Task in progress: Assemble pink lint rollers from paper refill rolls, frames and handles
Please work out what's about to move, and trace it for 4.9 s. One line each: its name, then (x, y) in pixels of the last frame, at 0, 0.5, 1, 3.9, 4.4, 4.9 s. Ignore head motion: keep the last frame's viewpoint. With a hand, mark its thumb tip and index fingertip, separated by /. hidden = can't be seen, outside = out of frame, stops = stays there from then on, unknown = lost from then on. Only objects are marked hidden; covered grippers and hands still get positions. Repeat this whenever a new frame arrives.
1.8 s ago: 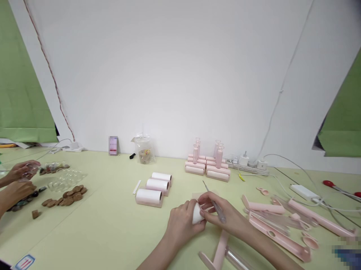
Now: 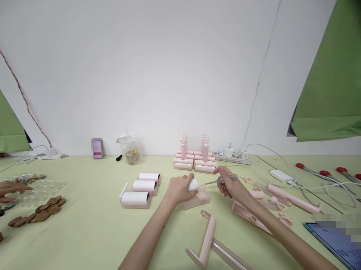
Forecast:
clear-handled screwdriver: (223, 180) (213, 178) (201, 167) hidden hidden hidden
white paper refill roll: (192, 185) (198, 182) (192, 177) (127, 213) stops
pink roller frame: (208, 238) (208, 238) (208, 238) (207, 223) (189, 217) (193, 228)
left hand: (195, 191)/(192, 180) (205, 188)/(201, 175) (201, 183)/(195, 174) (221, 234)/(215, 226) (195, 208)/(190, 220) (196, 204)/(203, 211)
right hand: (218, 168)/(217, 178) (211, 170)/(209, 175) (191, 169)/(194, 173) unknown

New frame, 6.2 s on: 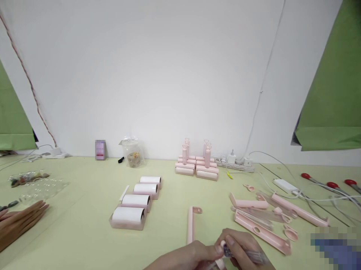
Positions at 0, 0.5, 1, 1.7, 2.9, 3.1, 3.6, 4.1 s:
clear-handled screwdriver: (248, 256) (252, 241) (255, 229) (254, 194) hidden hidden hidden (256, 212)
pink roller frame: (191, 227) (191, 227) (191, 227) (191, 231) (238, 212) stops
translucent roller handle: (211, 265) hidden hidden (183, 214) (227, 197) stops
pink heart-loop handle cap: (221, 262) (230, 246) (238, 233) (225, 208) hidden hidden hidden hidden
white paper refill roll: hidden hidden hidden hidden (202, 181) (196, 204) (196, 177) (185, 225)
translucent pink roller cover: (207, 176) (207, 176) (207, 176) (207, 176) (203, 185) (197, 209) (194, 197) (194, 197)
pink roller frame: (207, 170) (207, 170) (207, 170) (207, 170) (203, 176) (197, 200) (199, 171) (194, 229)
translucent roller handle: (208, 157) (208, 157) (208, 157) (208, 157) (204, 164) (199, 186) (224, 176) (221, 239)
pink heart-loop handle cap: hidden hidden hidden hidden (203, 154) (200, 172) (245, 178) (253, 254)

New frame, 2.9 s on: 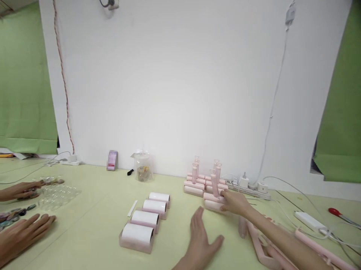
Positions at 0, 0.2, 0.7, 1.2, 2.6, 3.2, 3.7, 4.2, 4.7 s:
clear-handled screwdriver: hidden hidden hidden (278, 247) outside outside (216, 226) (224, 210) (208, 212)
white paper refill roll: (213, 204) (208, 230) (210, 199) (197, 252) (206, 263) (196, 246) (195, 231) (196, 231) (189, 225)
translucent pink roller cover: (214, 208) (208, 235) (207, 222) stops
pink roller frame: (214, 198) (209, 225) (214, 192) (208, 258) outside stops
translucent roller handle: (215, 185) (211, 209) (240, 202) outside outside outside outside stops
pink heart-loop handle cap: (214, 174) (212, 194) (262, 206) outside hidden hidden hidden hidden hidden
round pink roll end plug: hidden hidden hidden hidden hidden (196, 222) (198, 223) (209, 214) hidden
left hand: (222, 240)/(203, 210) (207, 237)/(191, 208) (199, 212)/(187, 194) (210, 235)/(206, 235) (225, 257)/(218, 244) (208, 229)/(199, 228) (199, 237)/(197, 225) (201, 237)/(198, 228) (197, 227)/(192, 223)
right hand: (221, 205)/(221, 199) (218, 232)/(216, 219) (227, 202)/(224, 199) (252, 232)/(244, 229) outside (226, 265)/outside (204, 228)/(203, 224) (213, 208)/(211, 208) (207, 211)/(203, 209)

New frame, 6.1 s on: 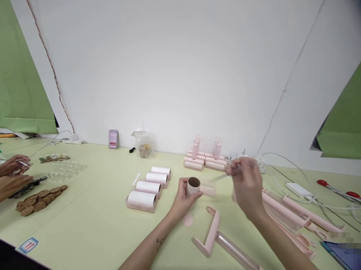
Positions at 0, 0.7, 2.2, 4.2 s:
clear-handled screwdriver: (232, 172) (211, 181) (237, 175) hidden
white paper refill roll: (192, 189) (176, 182) (208, 171) (168, 164)
pink roller frame: (212, 232) (212, 232) (212, 232) (204, 207)
left hand: (199, 190)/(191, 182) (180, 176)/(172, 173) (212, 182)/(210, 169) (212, 213)/(207, 207)
right hand: (232, 164)/(221, 164) (206, 182)/(206, 180) (227, 173)/(224, 174) unknown

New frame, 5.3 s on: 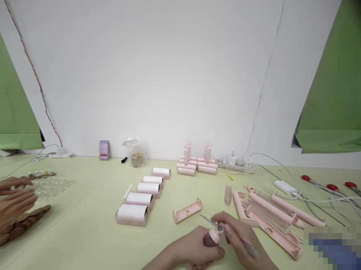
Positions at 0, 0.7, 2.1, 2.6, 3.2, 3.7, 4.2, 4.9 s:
clear-handled screwdriver: (232, 235) (235, 238) hidden hidden hidden hidden (228, 178) (256, 208)
pink roller frame: (188, 211) (188, 211) (195, 219) (243, 201) hidden hidden hidden (227, 200)
translucent roller handle: (208, 241) (206, 241) hidden (233, 202) hidden hidden hidden (221, 202)
pink heart-loop handle cap: (215, 235) (217, 235) (212, 212) (231, 191) hidden hidden hidden hidden
white paper refill roll: hidden hidden hidden hidden hidden (196, 202) (197, 178) (182, 216)
translucent pink roller cover: hidden hidden hidden hidden hidden (196, 207) (194, 198) (194, 199)
pink roller frame with handle: hidden hidden hidden hidden hidden (199, 194) (204, 172) (195, 221)
left hand: (219, 252)/(214, 253) (208, 260)/(204, 257) (199, 262)/(198, 205) (249, 213)/(226, 188) (217, 211)/(213, 202) (198, 205)/(184, 186) (195, 205)/(176, 183) (195, 211)/(192, 204)
right hand: (222, 223)/(215, 225) (228, 226)/(218, 235) (290, 226)/(257, 208) unknown

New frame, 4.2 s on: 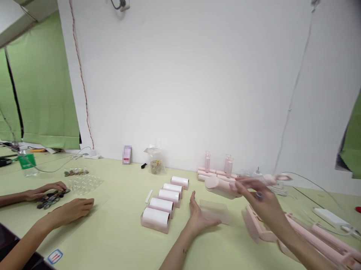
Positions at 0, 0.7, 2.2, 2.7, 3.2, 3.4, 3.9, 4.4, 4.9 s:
clear-handled screwdriver: (255, 194) (289, 231) outside (261, 260) (258, 261) (259, 241) (250, 206) (248, 203) (247, 193)
white paper refill roll: (220, 190) (205, 228) (216, 242) (210, 227) (212, 226) (214, 214) (213, 200) (213, 201) (213, 195)
pink roller frame with handle: (227, 185) (217, 236) (227, 258) (231, 260) stops
left hand: (216, 220)/(194, 194) (219, 224)/(214, 217) (229, 239)/(221, 226) (219, 230)/(212, 218) (222, 233)/(215, 222) (222, 223)/(215, 215) (220, 212)/(215, 201) (217, 213)/(213, 204) (217, 203)/(213, 195)
right hand: (236, 185)/(235, 187) (268, 219)/(259, 219) (238, 245)/(228, 251) (243, 243)/(235, 241) (242, 247)/(234, 247) (244, 229)/(235, 230) (237, 198)/(233, 202) (237, 198)/(233, 201) (237, 185)/(240, 193)

